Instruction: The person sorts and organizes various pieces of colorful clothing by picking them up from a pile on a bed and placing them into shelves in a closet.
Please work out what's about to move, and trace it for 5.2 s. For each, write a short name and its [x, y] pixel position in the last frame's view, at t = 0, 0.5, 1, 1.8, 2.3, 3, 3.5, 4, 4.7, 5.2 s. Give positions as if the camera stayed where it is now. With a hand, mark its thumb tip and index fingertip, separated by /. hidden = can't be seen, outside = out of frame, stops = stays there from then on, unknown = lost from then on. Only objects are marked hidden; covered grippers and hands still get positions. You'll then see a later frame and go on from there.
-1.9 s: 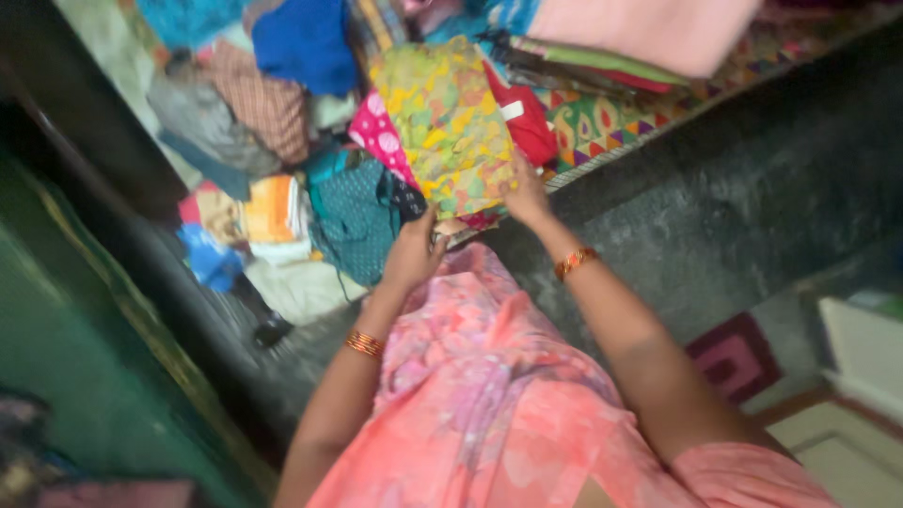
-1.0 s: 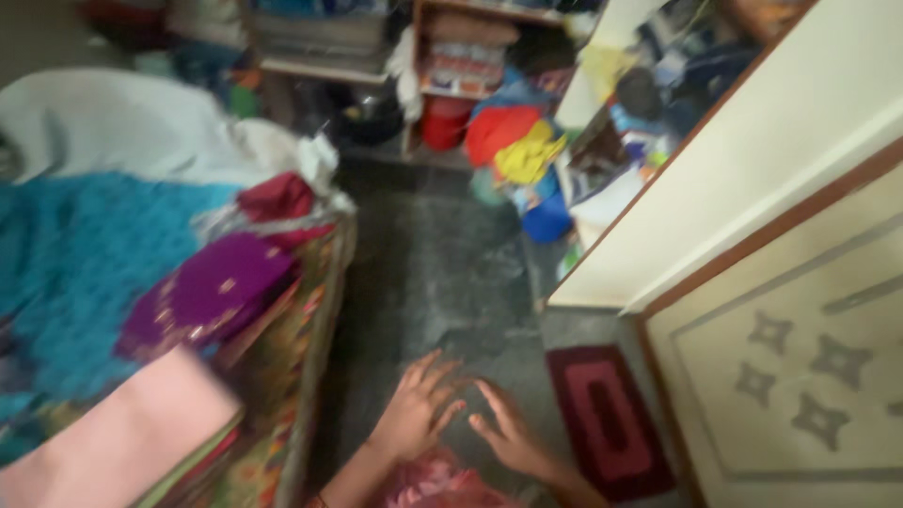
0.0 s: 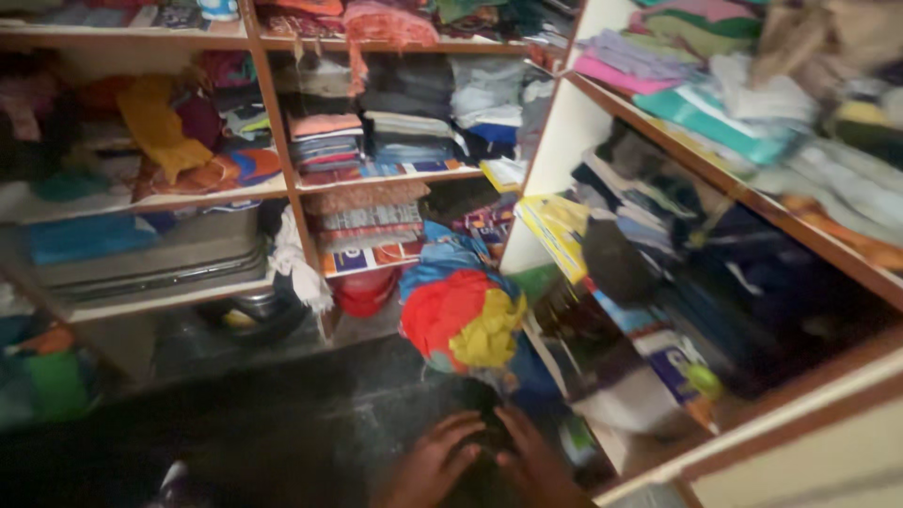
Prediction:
green blouse with yellow trim: hidden hidden hidden outside [447, 34] [432, 91] [406, 78] [447, 102] [401, 145] [374, 169]
red blouse: hidden hidden hidden outside outside outside outside [458, 42] [445, 90] [476, 114]
left hand: [470, 452]/[475, 427] [362, 261]/[363, 247] [377, 150]/[383, 140] [420, 102]/[427, 89] [426, 69]/[437, 69] [425, 104]/[418, 77] [391, 99]/[391, 54] [439, 87]/[446, 64] [401, 103]/[409, 66] [362, 169]/[366, 143]
right hand: [495, 454]/[500, 410] [360, 240]/[354, 213] [412, 160]/[415, 140] [460, 24]/outside [471, 92]/[471, 75] outside outside [457, 85]/[454, 88] [496, 67]/[509, 60] [488, 108]/[497, 92]

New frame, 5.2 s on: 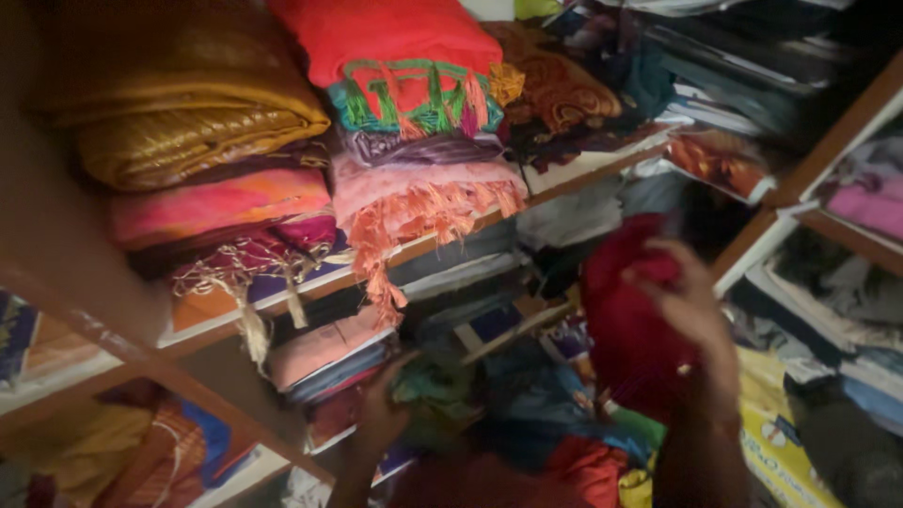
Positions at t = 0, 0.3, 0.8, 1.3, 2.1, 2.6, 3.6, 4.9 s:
green blouse with yellow trim: [435, 399] [427, 420] [464, 454] [497, 424] [536, 140] [533, 149] [541, 153] hidden
red blouse: [635, 317] [546, 336] [539, 411] [531, 368] [550, 245] [542, 232] [538, 243] hidden
left hand: [413, 399]/[409, 354] [364, 408]/[352, 378] [462, 445]/[456, 388] [511, 455]/[475, 345] [574, 107]/[570, 59] [575, 112]/[556, 64] [584, 119]/[576, 55] outside
right hand: [633, 277]/[647, 247] [592, 327]/[603, 294] [511, 458]/[524, 401] [532, 416]/[533, 353] [554, 37]/[560, 29] [547, 13]/[555, 12] outside outside

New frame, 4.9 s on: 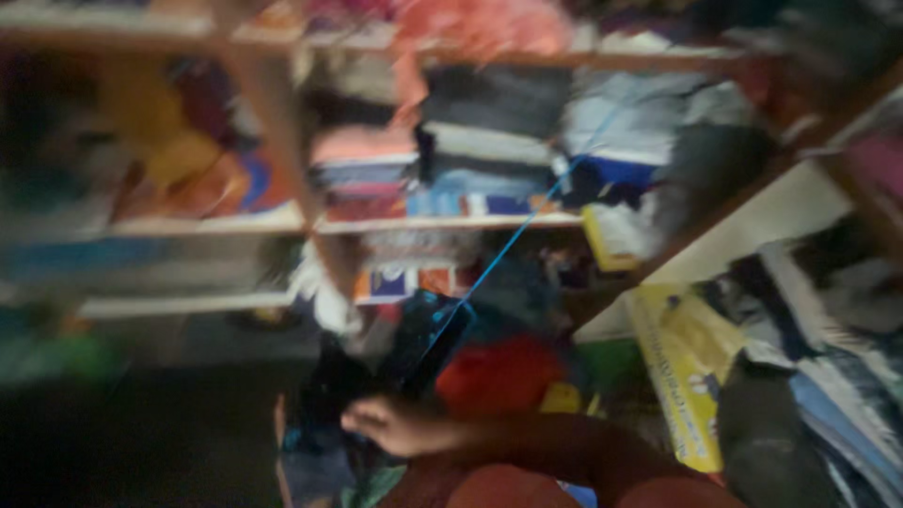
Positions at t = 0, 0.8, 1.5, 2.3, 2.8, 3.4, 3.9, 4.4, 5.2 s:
navy blouse with blue embroidery: [370, 395] outside outside hidden hidden hidden hidden hidden hidden
left hand: [346, 440]/[292, 412] outside outside unknown
right hand: [343, 423]/[360, 434] outside outside unknown

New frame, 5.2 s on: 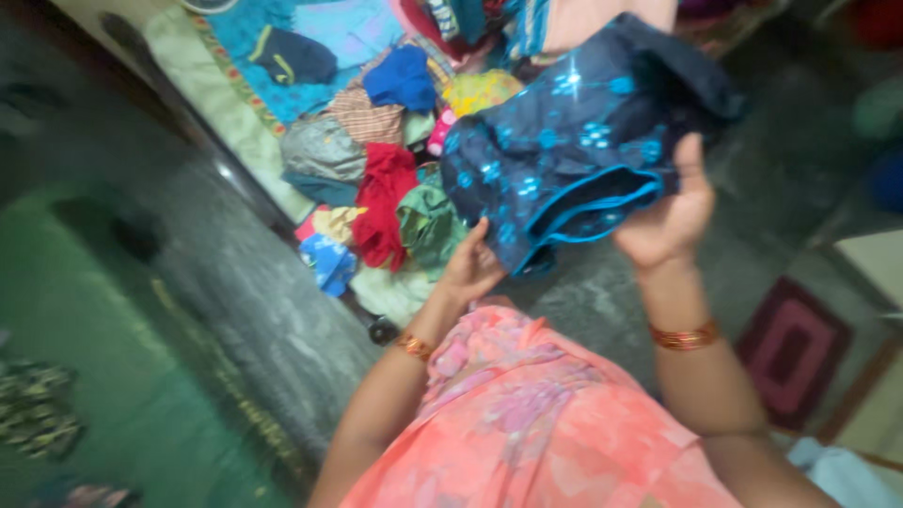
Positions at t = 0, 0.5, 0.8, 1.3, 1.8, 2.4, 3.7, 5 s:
navy blouse with blue embroidery: [586, 148] [680, 276] [607, 335] [587, 421] outside outside [576, 455] [649, 241]
left hand: [487, 217]/[517, 216] [576, 279]/[579, 269] [620, 340]/[610, 328] [598, 455]/[588, 417] outside outside [496, 414]/[480, 393] [570, 280]/[571, 258]
right hand: [702, 128]/[646, 96] [748, 292]/[731, 259] [674, 350]/[681, 327] [593, 412]/[569, 390] outside outside [618, 441]/[597, 411] [746, 224]/[746, 206]

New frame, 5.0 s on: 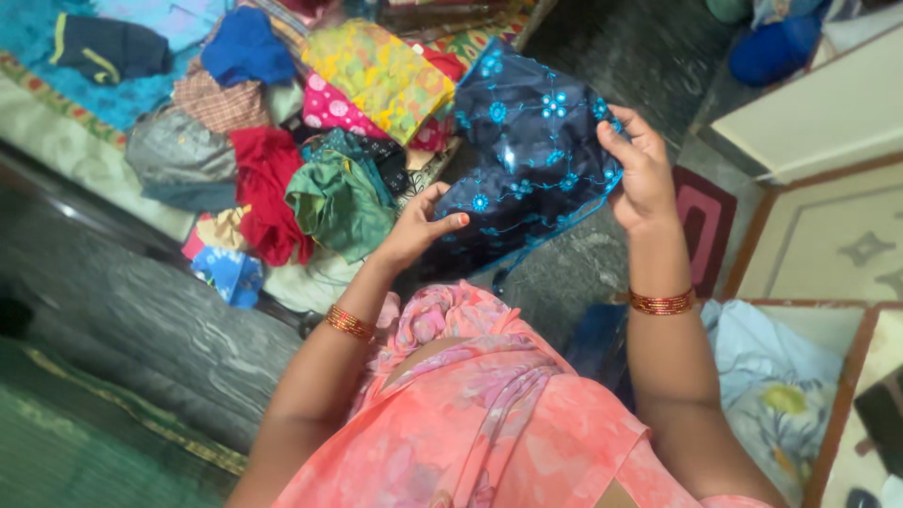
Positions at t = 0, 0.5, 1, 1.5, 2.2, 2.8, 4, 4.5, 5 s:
navy blouse with blue embroidery: [525, 162] [504, 176] [467, 190] [463, 159] [500, 125] [450, 143] [402, 123] [402, 173] [423, 133]
left hand: [467, 221]/[464, 199] [436, 199]/[450, 152] [439, 162]/[468, 143] [405, 120]/[438, 114] [478, 128]/[490, 113] [364, 125]/[391, 110] [359, 191]/[293, 123] [363, 170]/[370, 176] [186, 31]/[226, 23]
right hand: [600, 123]/[597, 105] [596, 160]/[594, 146] [600, 134]/[571, 117] [533, 192]/[529, 166] [529, 185]/[544, 142] [775, 190]/[767, 165] [398, 237]/[386, 190] [471, 156]/[402, 141] [669, 101]/[610, 55]

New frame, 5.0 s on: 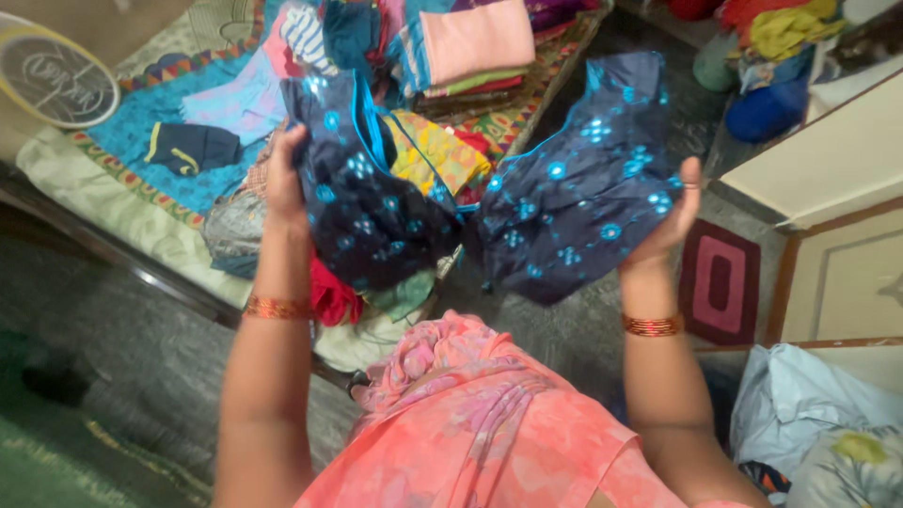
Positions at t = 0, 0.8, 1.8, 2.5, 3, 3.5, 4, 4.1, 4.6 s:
navy blouse with blue embroidery: [487, 198] [534, 194] [615, 214] [662, 221] [695, 224] [698, 221] [685, 230] [686, 235] [718, 251]
left hand: [299, 133]/[327, 125] [549, 238]/[558, 195] [606, 243]/[595, 229] [592, 251]/[583, 249] [611, 242]/[611, 205] [693, 263]/[728, 216] [668, 232]/[675, 200] [670, 230]/[680, 196] [727, 249]/[721, 233]
right hand: [696, 159]/[640, 128] [553, 215]/[535, 207] [646, 203]/[603, 196] [718, 217]/[670, 209] [752, 217]/[699, 201] [662, 281]/[656, 240] [697, 243]/[667, 233] [691, 246]/[661, 236] [727, 279]/[681, 250]

